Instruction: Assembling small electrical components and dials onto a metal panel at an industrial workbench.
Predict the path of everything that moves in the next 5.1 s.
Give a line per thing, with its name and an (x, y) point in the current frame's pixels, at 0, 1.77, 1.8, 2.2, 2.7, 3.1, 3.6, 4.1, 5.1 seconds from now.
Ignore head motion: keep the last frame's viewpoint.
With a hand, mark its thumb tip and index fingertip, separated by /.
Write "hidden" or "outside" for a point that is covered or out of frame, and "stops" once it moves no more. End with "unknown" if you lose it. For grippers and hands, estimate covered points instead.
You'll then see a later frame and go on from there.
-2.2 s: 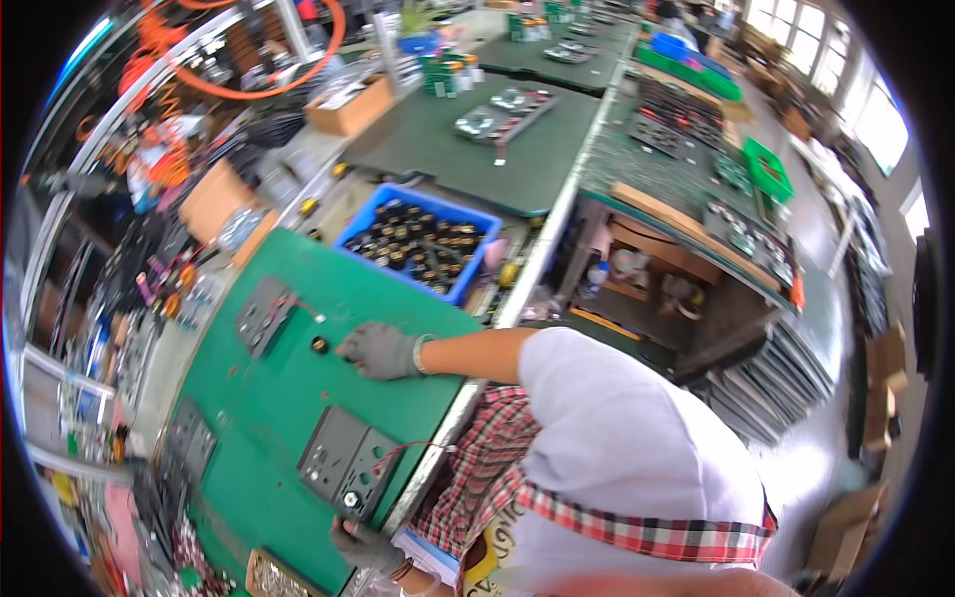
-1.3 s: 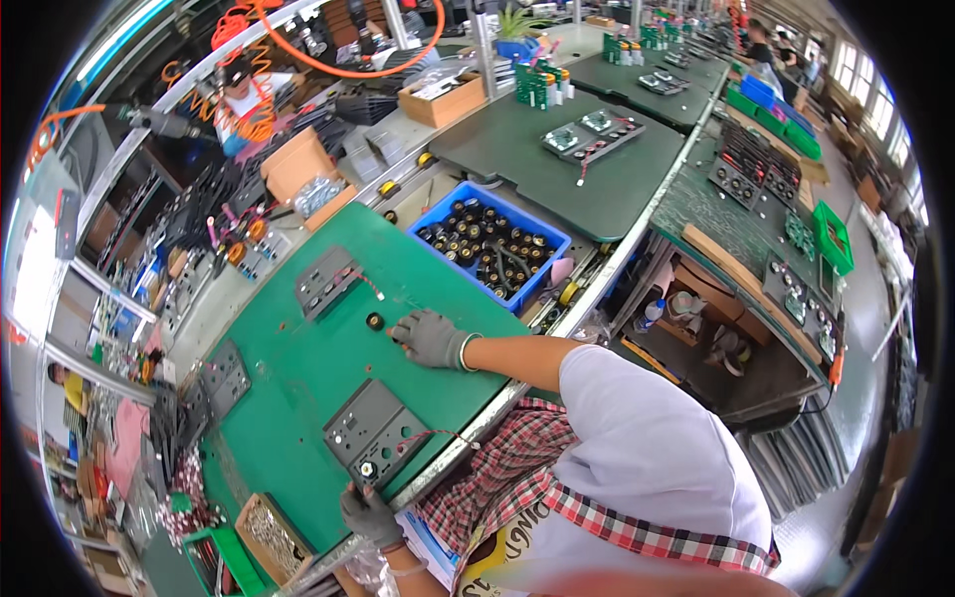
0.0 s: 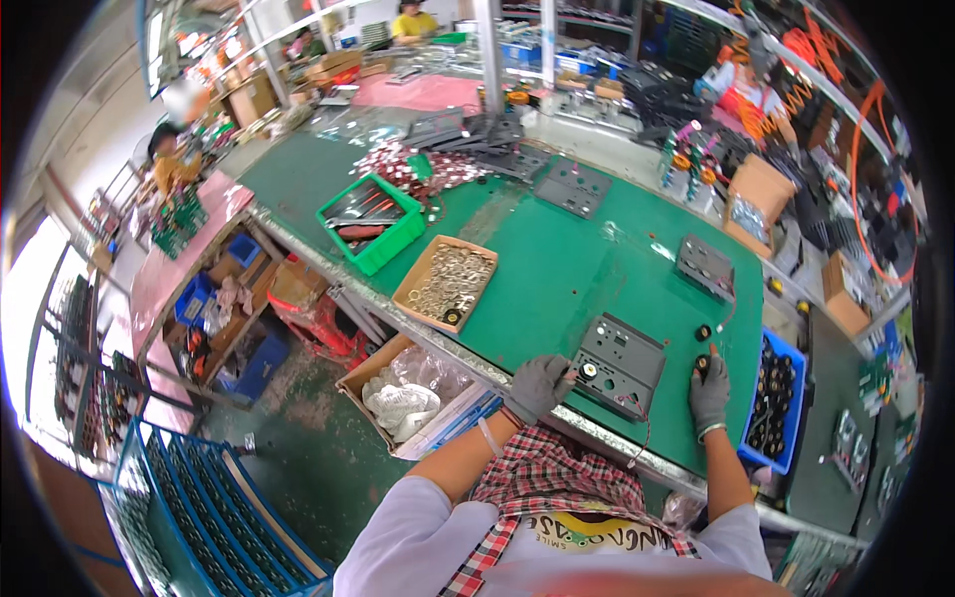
gray metal panel with red wire: (618, 366) (618, 366) (618, 366) (618, 366) (618, 366) (618, 366) (618, 366) (618, 366) (591, 375)
black round terminal socket: (703, 363) hidden hidden (611, 390) (599, 394) (595, 404) (593, 414) (583, 424) (554, 431)
left hand: (570, 376)/(563, 365) (612, 389)/(624, 384) (611, 388)/(624, 383) (593, 384)/(607, 388) (582, 386)/(600, 389) (579, 392)/(601, 397) (580, 395)/(601, 401) (571, 399)/(592, 402) (544, 424)/(556, 427)
right hand: (697, 371)/(712, 346) (620, 390)/(635, 382) (618, 390)/(633, 382) (620, 394)/(624, 376) (611, 403)/(603, 384) (604, 413)/(601, 393) (608, 422)/(602, 401) (591, 426)/(596, 404) (596, 364)/(593, 353)

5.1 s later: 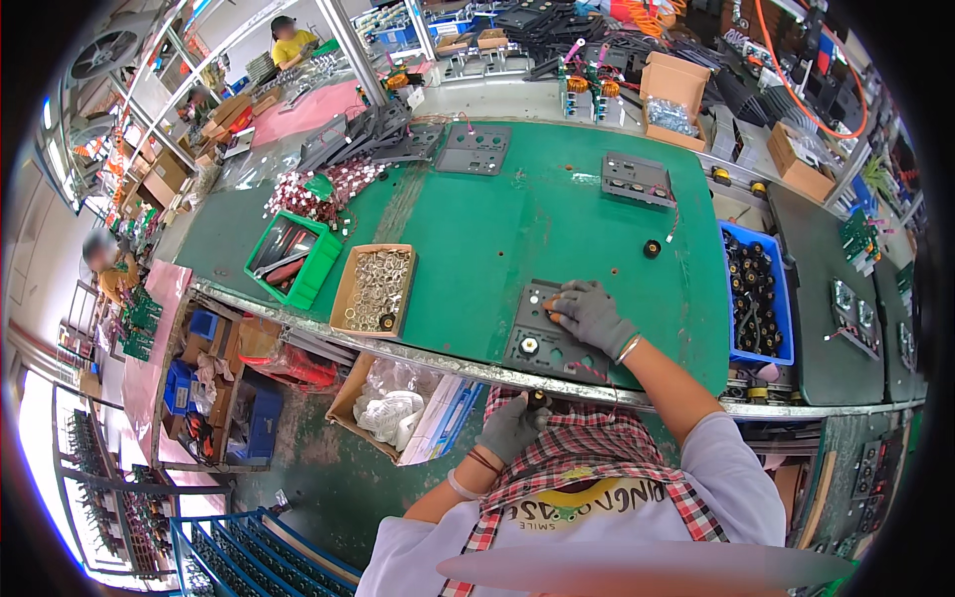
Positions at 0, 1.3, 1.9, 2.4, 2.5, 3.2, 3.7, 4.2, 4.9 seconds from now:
gray metal panel with red wire: (557, 331) (547, 359) stops
left hand: (524, 394)/(538, 394) (523, 394)/(545, 376) stops
right hand: (557, 320)/(551, 309) (548, 378)/(535, 364) (545, 398)/(537, 383) (549, 397)/(543, 387) (550, 396)/(541, 388) (550, 396)/(539, 388) (538, 384)/(550, 375) (539, 390)/(545, 377) (555, 390)/(542, 376)

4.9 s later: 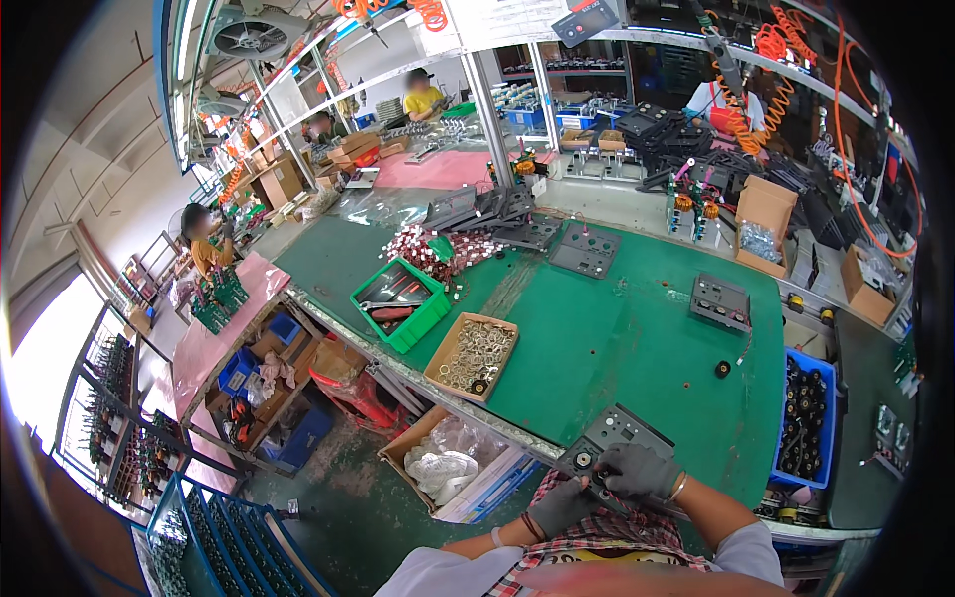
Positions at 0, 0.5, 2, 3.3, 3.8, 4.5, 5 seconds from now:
gray metal panel with red wire: (615, 451) (615, 452) (607, 436) (622, 413) stops
black round terminal socket: hidden hidden (596, 454) (611, 433) stops
black round terminal socket: (722, 369) (722, 369) (722, 370) (702, 405) (687, 439) (652, 452) (626, 460)
left hand: (583, 478)/(603, 470) (584, 480)/(607, 469) (582, 457)/(596, 456) (604, 452)/(611, 465) (649, 453)/(658, 438) (606, 444)/(626, 440) (609, 455)/(630, 459)
right hand: (609, 481)/(600, 468) (601, 480)/(606, 471) (714, 391)/(726, 363) (690, 423)/(701, 391) (677, 458)/(677, 430) (619, 448)/(634, 442) (637, 461)/(643, 444)

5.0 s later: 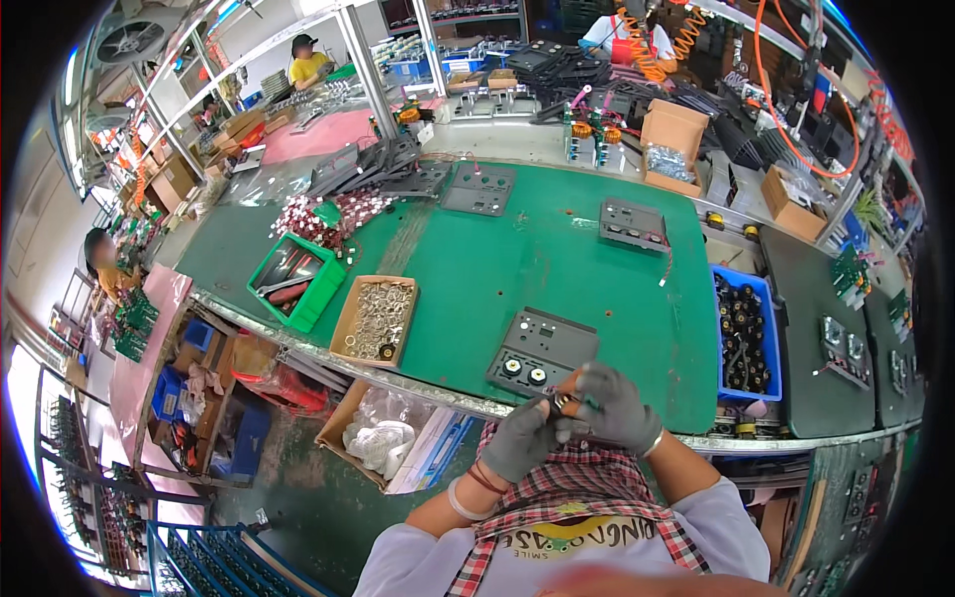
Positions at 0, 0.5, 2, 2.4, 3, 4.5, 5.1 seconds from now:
gray metal panel with red wire: (543, 354) (543, 354) (527, 388) (516, 384) (512, 377) (533, 381) (535, 382)
black round terminal socket: (537, 375) (537, 375) (510, 408) (502, 406) (482, 397) (528, 405) (528, 406)
black round terminal socket: (561, 403) (566, 407) hidden (528, 429) hidden hidden hidden
left hand: (542, 398)/(566, 399) (554, 402)/(580, 399) (524, 433)/(535, 433) (528, 453)/(532, 438) (502, 426)/(518, 407) (537, 433)/(552, 419) (537, 432)/(555, 423)
right hand: (574, 400)/(577, 381) (581, 415)/(577, 397) (544, 380)/(542, 364) (540, 380)/(536, 367) (514, 412)/(512, 403) (554, 430)/(553, 417) (560, 420)/(569, 411)

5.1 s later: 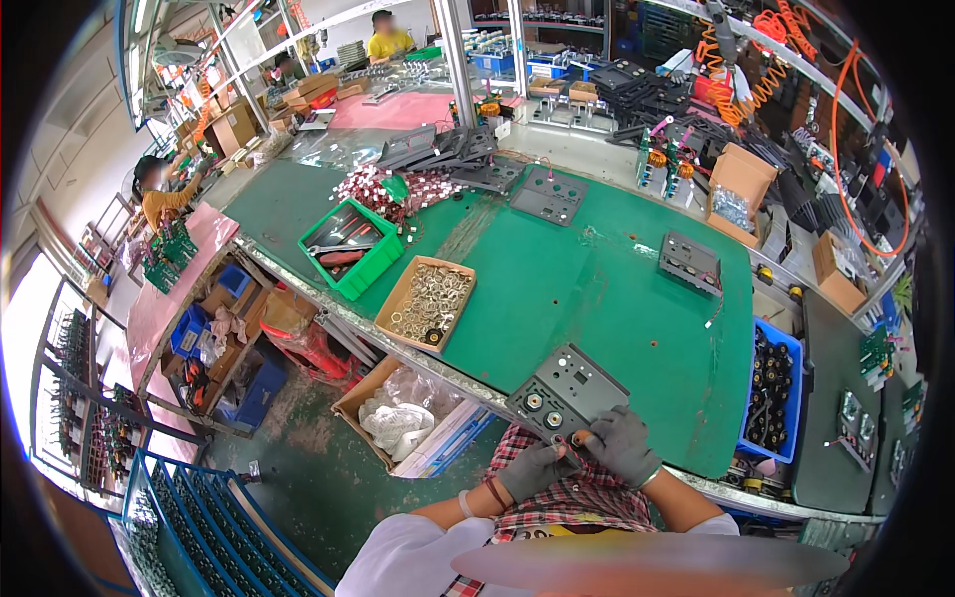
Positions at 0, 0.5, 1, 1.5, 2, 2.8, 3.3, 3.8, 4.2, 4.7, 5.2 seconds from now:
gray metal panel with red wire: (569, 397) (565, 399) (566, 398) (575, 394) (609, 399) (690, 262) stops
black round terminal socket: (554, 419) (547, 421) (547, 419) (561, 416) (609, 417) hidden hidden hidden hidden hidden hidden
gray metal panel with red wire: hidden hidden hidden hidden hidden (411, 143) (411, 143) (411, 143) (420, 137) (414, 144) (461, 143)
left hand: (558, 446)/(576, 440) (558, 453)/(573, 451) (554, 448)/(572, 440) (562, 449)/(583, 446) (587, 458)/(590, 452) (435, 297)/(417, 272) (381, 265)/(370, 252) (534, 317)/(535, 292) (445, 164)/(437, 153) (433, 174)/(428, 171) (443, 171)/(440, 167)
right hand: (583, 438)/(593, 431) (568, 447)/(573, 433) (566, 447)/(570, 432) (570, 447)/(575, 425) (626, 444)/(629, 423) (711, 283)/(709, 273) (734, 354)/(739, 337) (764, 394)/(781, 380) (759, 407)/(776, 384) (753, 396)/(763, 381) (744, 391)/(753, 385)

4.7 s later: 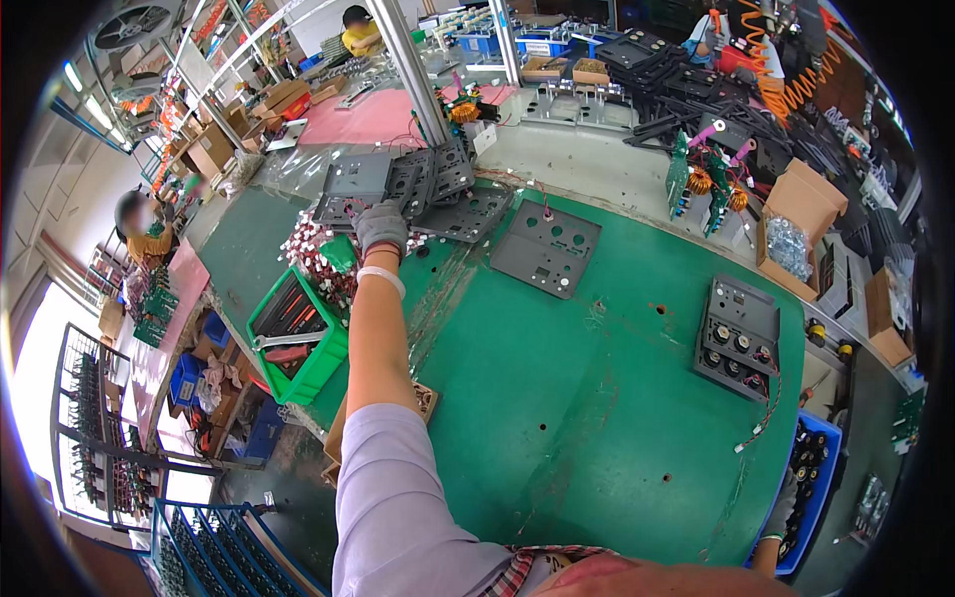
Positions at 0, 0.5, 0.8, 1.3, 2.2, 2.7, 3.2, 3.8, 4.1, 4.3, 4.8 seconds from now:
gray metal panel with red wire: hidden (427, 214) (493, 307) (558, 464) (570, 487) (559, 482) (611, 539) outside stops
gray metal panel with red wire: (355, 188) (398, 200) (451, 313) (534, 454) (523, 429) (511, 387) stops
black round terminal socket: hidden hidden hidden hidden (713, 478) (732, 489) (706, 579) outside outside outside hidden
left hand: (394, 216)/(388, 211) (389, 233)/(384, 226) (447, 329)/(442, 321) (516, 498)/(518, 496) (550, 457)/(552, 438) (591, 512)/(591, 493) (558, 551)/(568, 543) outside/(595, 587) outside outside outside
right hand: (778, 476)/(792, 459) (770, 466)/(781, 457) (776, 465)/(783, 457) (774, 480)/(786, 468) (706, 481)/(726, 465) (718, 495)/(740, 475) (704, 596)/(722, 560) outside/(689, 591) outside/(677, 591) outside/(641, 591) outside

